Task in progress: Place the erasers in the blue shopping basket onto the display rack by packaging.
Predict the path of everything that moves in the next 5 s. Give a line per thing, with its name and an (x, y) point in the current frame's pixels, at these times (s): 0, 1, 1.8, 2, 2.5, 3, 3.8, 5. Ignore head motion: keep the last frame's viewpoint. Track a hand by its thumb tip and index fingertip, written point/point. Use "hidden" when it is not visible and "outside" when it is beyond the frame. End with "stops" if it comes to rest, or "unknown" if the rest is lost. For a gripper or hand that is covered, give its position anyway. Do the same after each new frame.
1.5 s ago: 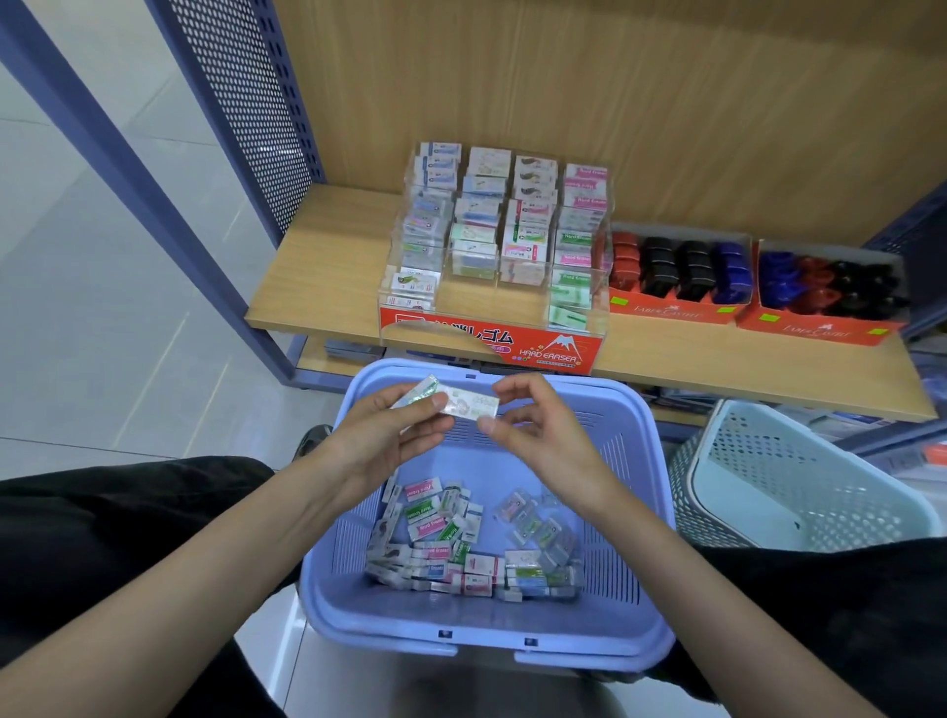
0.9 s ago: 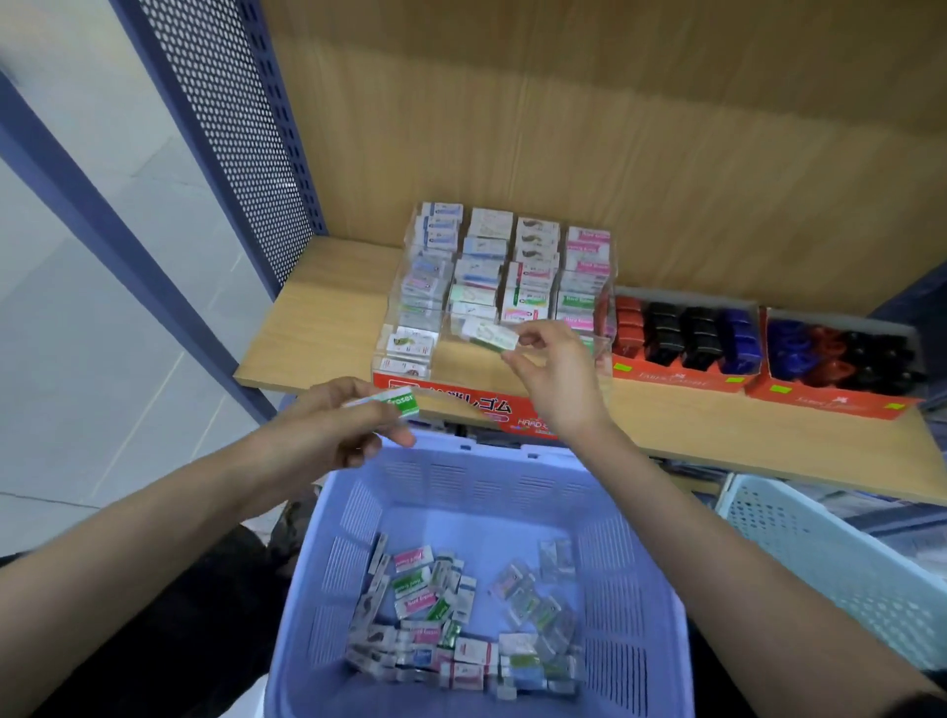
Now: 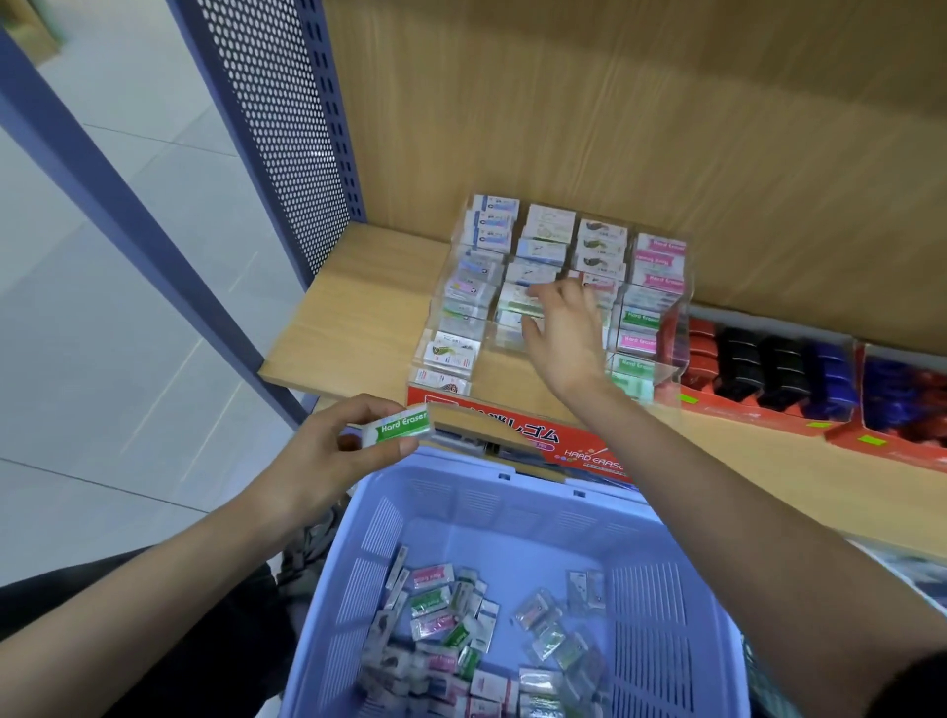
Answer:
white eraser with pale green print: (522, 305) (470, 334) hidden hidden hidden hidden hidden hidden
green Hard Eraser: (398, 426) (377, 426) (375, 424) (377, 426) (424, 432) (651, 322) (638, 339) (638, 339)
left hand: (419, 439)/(413, 421) (394, 437)/(391, 417) (398, 434)/(391, 411) (396, 442)/(393, 411) (433, 451)/(423, 415) (483, 457)/(482, 408) (462, 569)/(485, 553) (482, 623)/(475, 599)
right hand: (529, 312)/(530, 289) (444, 332)/(464, 326) (442, 342)/(464, 327) (452, 362)/(472, 349) (440, 453)/(427, 411) (668, 333)/(666, 315) (617, 449)/(613, 441) (521, 612)/(543, 589)

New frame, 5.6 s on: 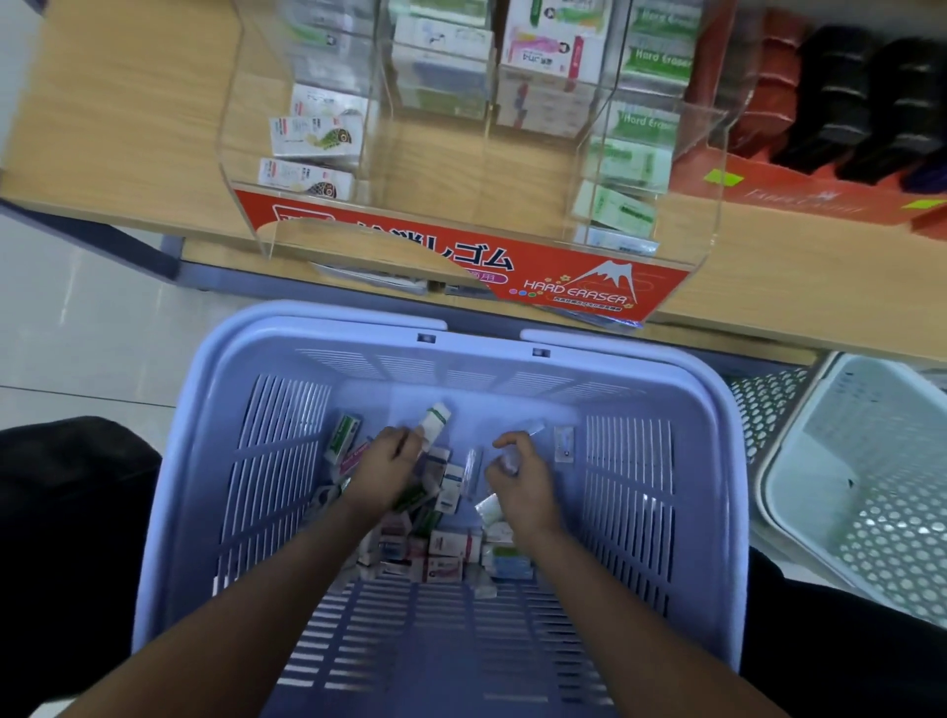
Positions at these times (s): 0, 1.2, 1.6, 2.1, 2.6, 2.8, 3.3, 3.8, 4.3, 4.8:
clear-cased eraser with green label: hidden hidden hidden hidden (411, 151) outside outside outside outside hidden
clear-cased eraser with green label: hidden outside hidden (603, 476) (514, 313) (435, 173) (400, 50) outside outside outside
white eraser with green stripe: (432, 423) (467, 530) hidden (56, 139) outside outside outside outside outside outside
clear-cased eraser with green label: hidden hidden hidden (152, 250) (76, 0) outside outside outside outside outside
pink Hard Eraser: hidden (406, 692) outside (75, 401) (36, 148) (12, 112) outside outside outside outside
left hand: (420, 428)/(422, 450) (567, 661)/(519, 493) unknown
right hand: (491, 467)/(493, 456) (595, 585)/(567, 554) unknown

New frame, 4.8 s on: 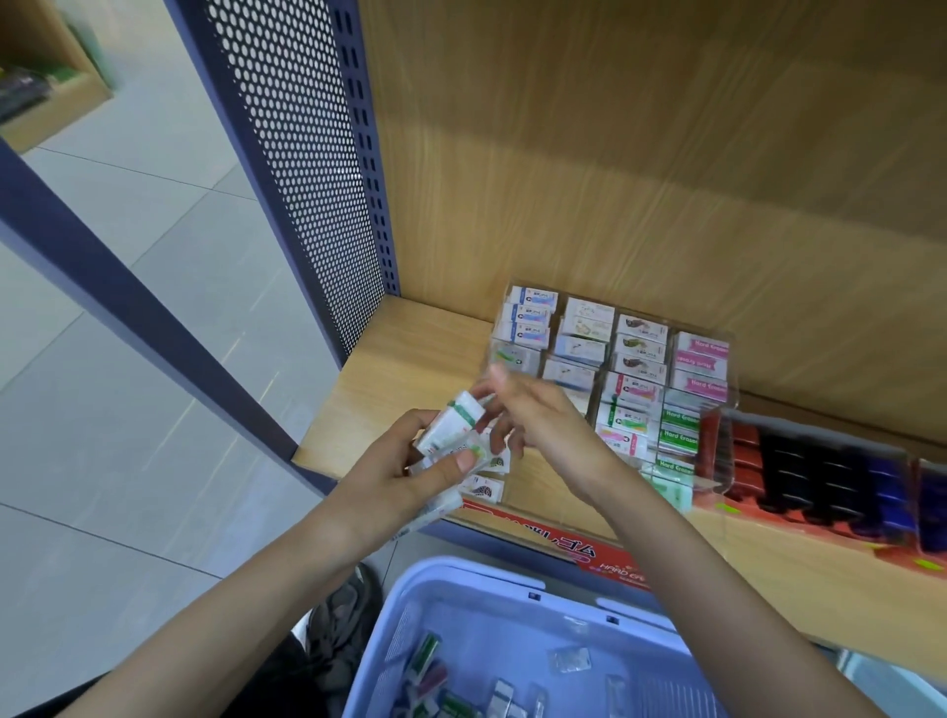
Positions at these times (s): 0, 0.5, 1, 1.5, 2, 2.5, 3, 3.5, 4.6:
white eraser with green stripe: (451, 423) (553, 422) (600, 463) (599, 479) (652, 515) (662, 430) (664, 415) (677, 441) hidden
clear-cased eraser with green label: (462, 456) (508, 456) (530, 464) (531, 471) (556, 497) (573, 476) (556, 467) stops
pink Hard Eraser: (432, 511) (481, 504) (499, 512) (518, 515) (528, 540) (551, 524) (534, 517) stops
left hand: (473, 450)/(470, 425) (511, 440)/(522, 440) (540, 444)/(552, 444) (559, 462)/(574, 463) (568, 483)/(579, 491) (594, 473)/(596, 466) (577, 465)/(580, 458) stops
right hand: (480, 376)/(463, 403) (579, 428)/(573, 419) (627, 454)/(619, 452) (592, 499)/(604, 467) (637, 528)/(649, 503) (665, 435)/(681, 410) (638, 416)/(641, 397) (664, 438)/(659, 424) (653, 412)/(655, 391)

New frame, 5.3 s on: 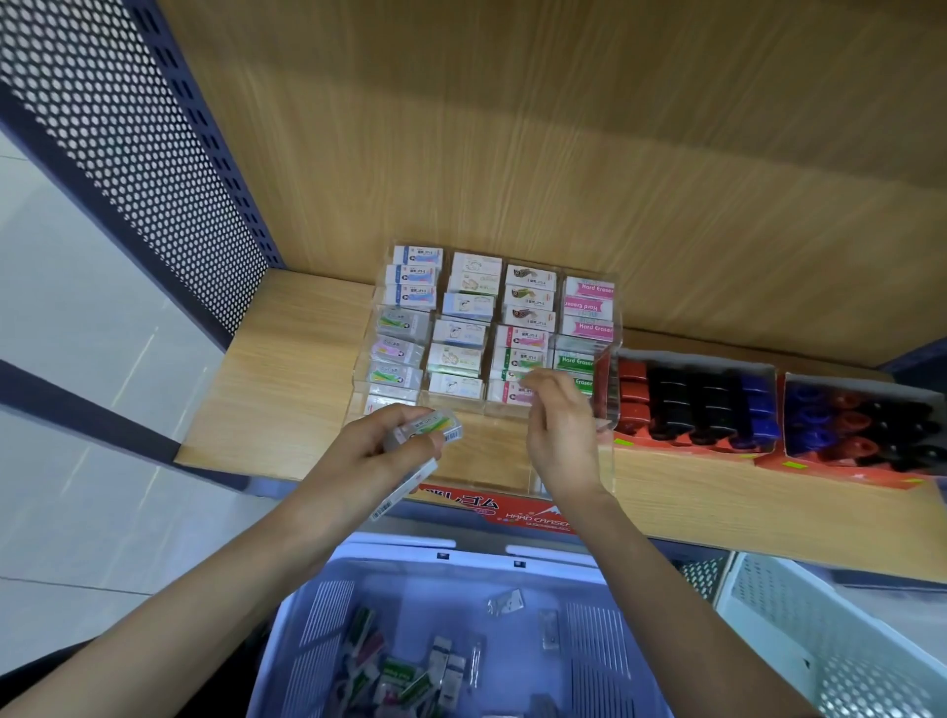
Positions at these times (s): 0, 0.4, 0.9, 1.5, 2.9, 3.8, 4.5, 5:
clear-cased eraser with green label: (429, 429) (433, 430) (427, 422) (424, 360) (394, 344) stops
pink Hard Eraser: (404, 487) (410, 488) (384, 441) (332, 435) (328, 434) (440, 447) (516, 458) (551, 420)
left hand: (440, 428)/(451, 415) (451, 432)/(456, 408) (416, 448)/(404, 404) (359, 411)/(348, 399) (336, 395)/(320, 398) (375, 386)/(426, 414) (492, 457)/(483, 444) (503, 458)/(491, 439)
right hand: (541, 404)/(521, 382) (538, 417)/(521, 396) (440, 436)/(439, 402) (412, 379)/(428, 367) (396, 369)/(416, 343) (476, 467)/(477, 436) (527, 483)/(537, 452) (561, 434)/(566, 411)

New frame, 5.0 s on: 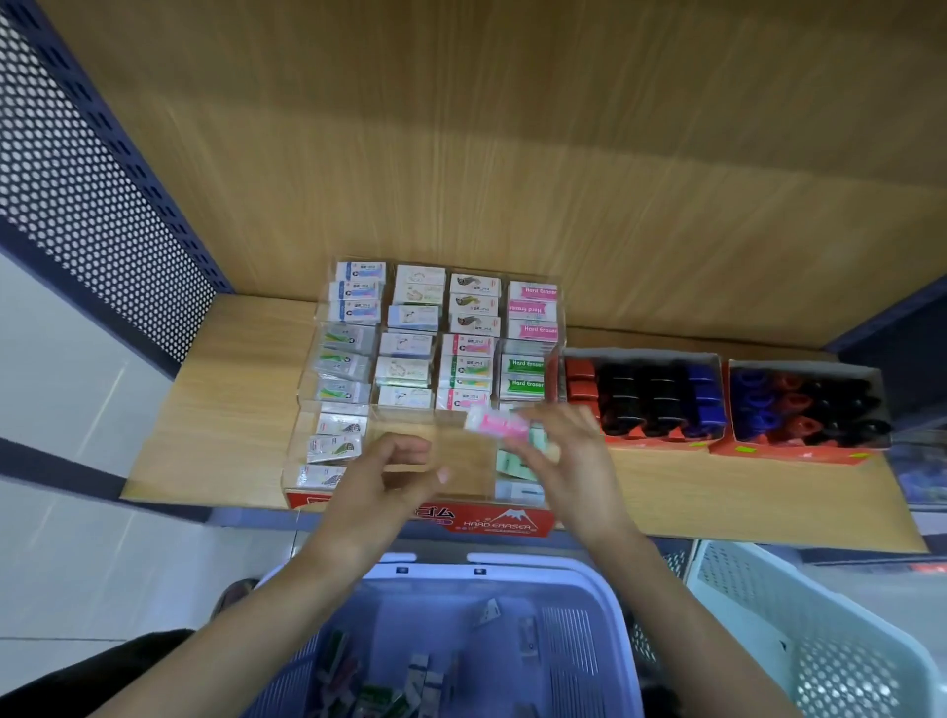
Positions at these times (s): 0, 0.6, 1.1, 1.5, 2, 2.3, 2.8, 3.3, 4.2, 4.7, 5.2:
pink Hard Eraser: (497, 423) (468, 418) (461, 407) (440, 454) (529, 385) (525, 406) stops
white eraser with pink stripe: hidden hidden hidden hidden hidden hidden hidden hidden hidden (427, 698) (446, 674)
left hand: (445, 465)/(434, 448) (390, 577)/(397, 476) (381, 566)/(377, 468) (340, 569)/(365, 476) (340, 549)/(363, 483) (333, 559)/(362, 498) outside/(376, 666) outside/(382, 686) outside/(382, 666) (390, 702)/(376, 693) (427, 699)/(424, 701)
right hand: (505, 437)/(511, 413) (474, 427)/(480, 407) (469, 421)/(472, 397) (447, 470)/(450, 448) (533, 387)/(545, 371) (527, 404)/(534, 391) outside/(431, 666) outside/(399, 710) outside/(411, 685) (418, 707)/(429, 691) (433, 686)/(439, 670)

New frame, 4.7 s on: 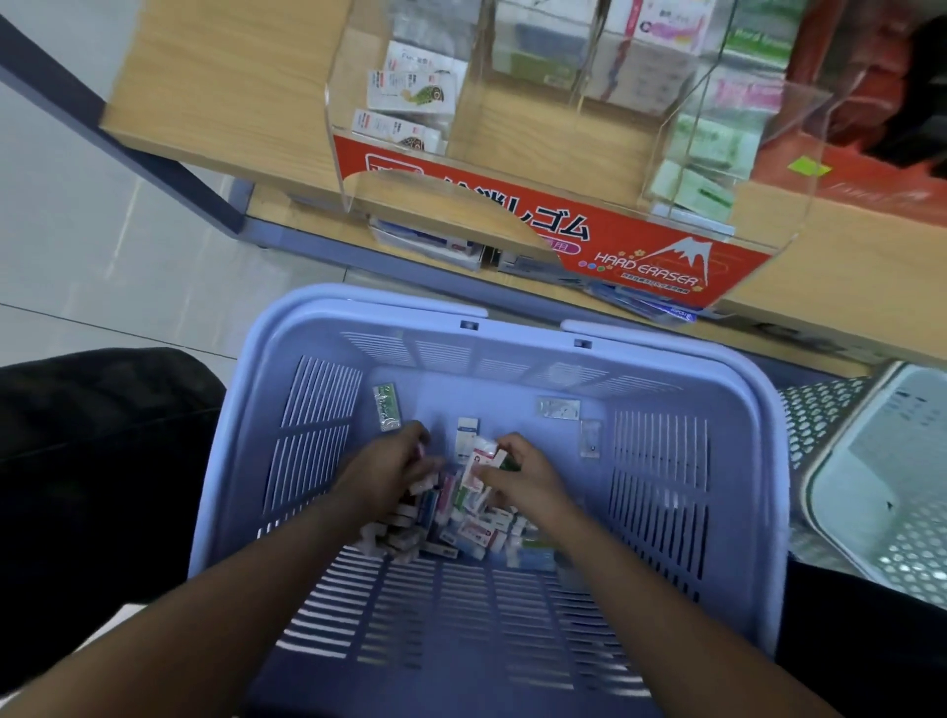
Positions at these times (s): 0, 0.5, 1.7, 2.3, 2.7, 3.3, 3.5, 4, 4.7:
pink Hard Eraser: (425, 481) (460, 472) (472, 381) (633, 63) outside (579, 16) (580, 7) (607, 37) (547, 8)
white eraser with pink stripe: (482, 463) (539, 437) (698, 170) outside outside (671, 15) (684, 5) outside outside
white eraser with blue stripe: hidden (512, 479) (751, 417) (776, 47) (755, 53) (765, 54) (719, 89) (744, 91) outside
white eraser with green print: hidden hidden (825, 396) (852, 76) outside (868, 51) (809, 83) (833, 96) (941, 37)
left hand: (442, 458)/(427, 447) (510, 458)/(501, 461) (624, 241)/(612, 297) outside outside outside/(561, 12) outside/(568, 9) (672, 7)/outside outside
right hand: (472, 469)/(485, 457) (520, 446)/(526, 432) (702, 290)/(711, 274) outside (721, 0)/outside (757, 41)/outside (711, 76)/(735, 15) (731, 78)/(770, 19) outside

